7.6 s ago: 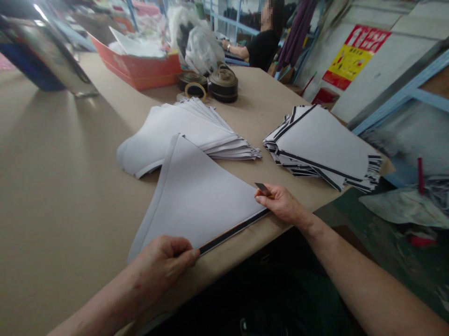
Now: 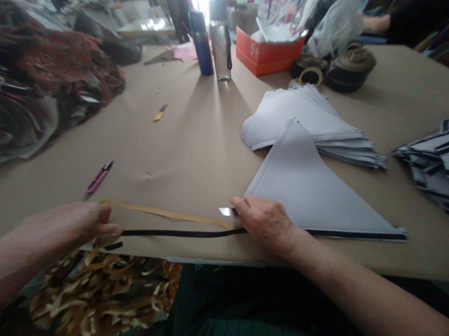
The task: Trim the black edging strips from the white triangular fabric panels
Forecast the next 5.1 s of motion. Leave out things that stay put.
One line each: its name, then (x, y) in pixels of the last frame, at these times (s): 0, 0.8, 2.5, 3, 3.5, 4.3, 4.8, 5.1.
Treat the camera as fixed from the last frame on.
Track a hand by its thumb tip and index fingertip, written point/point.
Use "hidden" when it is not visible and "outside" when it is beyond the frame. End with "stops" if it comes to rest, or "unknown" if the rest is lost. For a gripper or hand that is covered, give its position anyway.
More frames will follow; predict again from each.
white triangular fabric panel: (309, 191) (301, 194) (294, 188) (295, 190) (323, 227) (436, 335) stops
blade with yellow handle: (229, 212) (274, 215) (344, 198) (350, 181) (380, 245) (404, 254) (379, 232) (379, 231)
black edging tape with tan backing: (172, 232) (202, 258) hidden hidden hidden (353, 262) (341, 253) (351, 253)
right hand: (242, 212)/(237, 209) (279, 221)/(280, 234) (349, 187)/(344, 193) (348, 191)/(346, 187) (379, 261)/(377, 267) (390, 270)/(353, 244) (352, 243)/(354, 250) (353, 242)/(352, 250)

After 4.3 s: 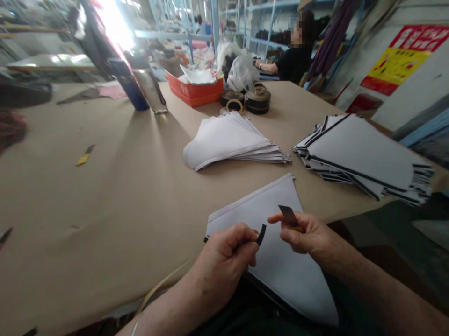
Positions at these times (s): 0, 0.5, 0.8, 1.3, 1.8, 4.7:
white triangular fabric panel: (281, 252) (281, 252) (281, 252) (269, 235) (266, 231) (273, 230)
blade with yellow handle: (289, 217) (274, 208) (274, 207) (296, 165) (294, 164) (284, 168)
black edging tape with tan backing: (261, 234) (258, 232) (262, 229) (260, 195) (259, 192) (145, 257)
left hand: (256, 244)/(258, 252) (252, 242)/(248, 257) (258, 237)/(258, 248) (241, 215)/(237, 221) (237, 205)/(233, 213) (49, 311)/outside
right hand: (280, 230)/(270, 222) (261, 222)/(267, 226) (261, 221)/(266, 226) (286, 173)/(290, 177) (287, 169)/(289, 175) (277, 179)/(281, 177)

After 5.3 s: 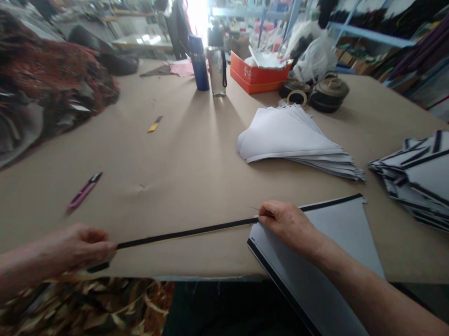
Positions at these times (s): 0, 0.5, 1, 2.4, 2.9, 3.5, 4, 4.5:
white triangular fabric panel: (330, 252) (329, 246) (328, 245) (290, 251) (437, 208) outside stops
white triangular fabric panel: (279, 133) (279, 133) (279, 133) (279, 133) (279, 133) (281, 130) (275, 130) (289, 200)
blade with yellow handle: (261, 212) (263, 208) (267, 239) (363, 223) outside (332, 137) (304, 143) hidden
black edging tape with tan backing: (184, 233) (198, 246) (248, 223) (247, 191) (247, 192) (248, 193) (250, 194) (251, 197)
left hand: (116, 237)/(99, 258) (145, 221)/(143, 225) (243, 228)/(236, 237) (249, 201)/(245, 203) unknown
right hand: (262, 217)/(263, 222) (268, 213)/(268, 221) (261, 226)/(255, 227) (356, 231)/(357, 225) outside (323, 153)/(316, 144) (300, 149)/(298, 152) (338, 234)/(335, 240)

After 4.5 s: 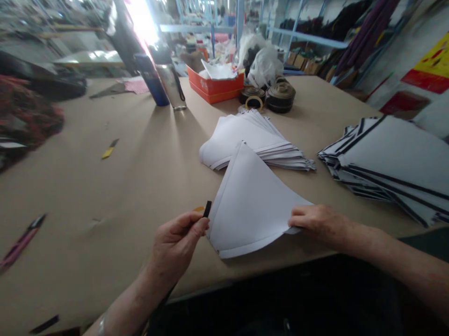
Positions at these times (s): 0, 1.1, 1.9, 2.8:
white triangular fabric panel: (249, 203) (264, 206) (254, 197) (254, 197)
blade with yellow handle: hidden (319, 239) (338, 217) (322, 206)
black edging tape with tan backing: (207, 210) (299, 256) (300, 232) (296, 234)
left hand: (208, 222)/(210, 226) (294, 265)/(291, 273) (275, 240)/(269, 251) (272, 241)/(268, 251)
right hand: (294, 225)/(293, 231) (305, 249)/(309, 255) (337, 220)/(337, 226) (320, 220)/(318, 218)

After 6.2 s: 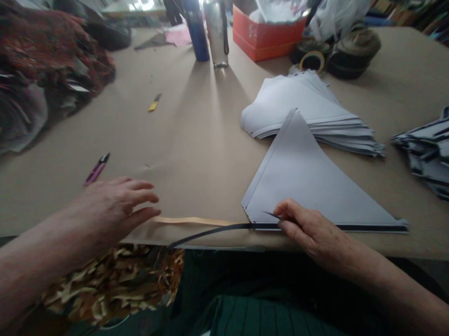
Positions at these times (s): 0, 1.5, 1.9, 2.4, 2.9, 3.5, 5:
white triangular fabric panel: (303, 179) (305, 177) (299, 182) (309, 187) (338, 247) (406, 273) (406, 273)
blade with yellow handle: (274, 215) (281, 222) (357, 187) (357, 189) (381, 312) (364, 225) (341, 223)
black edging tape with tan backing: (207, 231) (263, 223) (256, 222) (241, 227) (226, 232) (330, 239) (318, 231)
left hand: (161, 210)/(156, 212) (254, 234)/(253, 243) (254, 228)/(247, 240) (265, 216)/(261, 228) (293, 238)/(287, 249) (324, 244)/(324, 257) (310, 238)/(316, 248)
right hand: (280, 223)/(272, 221) (272, 211)/(274, 220) (347, 194)/(343, 193) (351, 197)/(356, 202) (375, 317)/(386, 328) (342, 230)/(330, 229) (319, 233)/(323, 240)

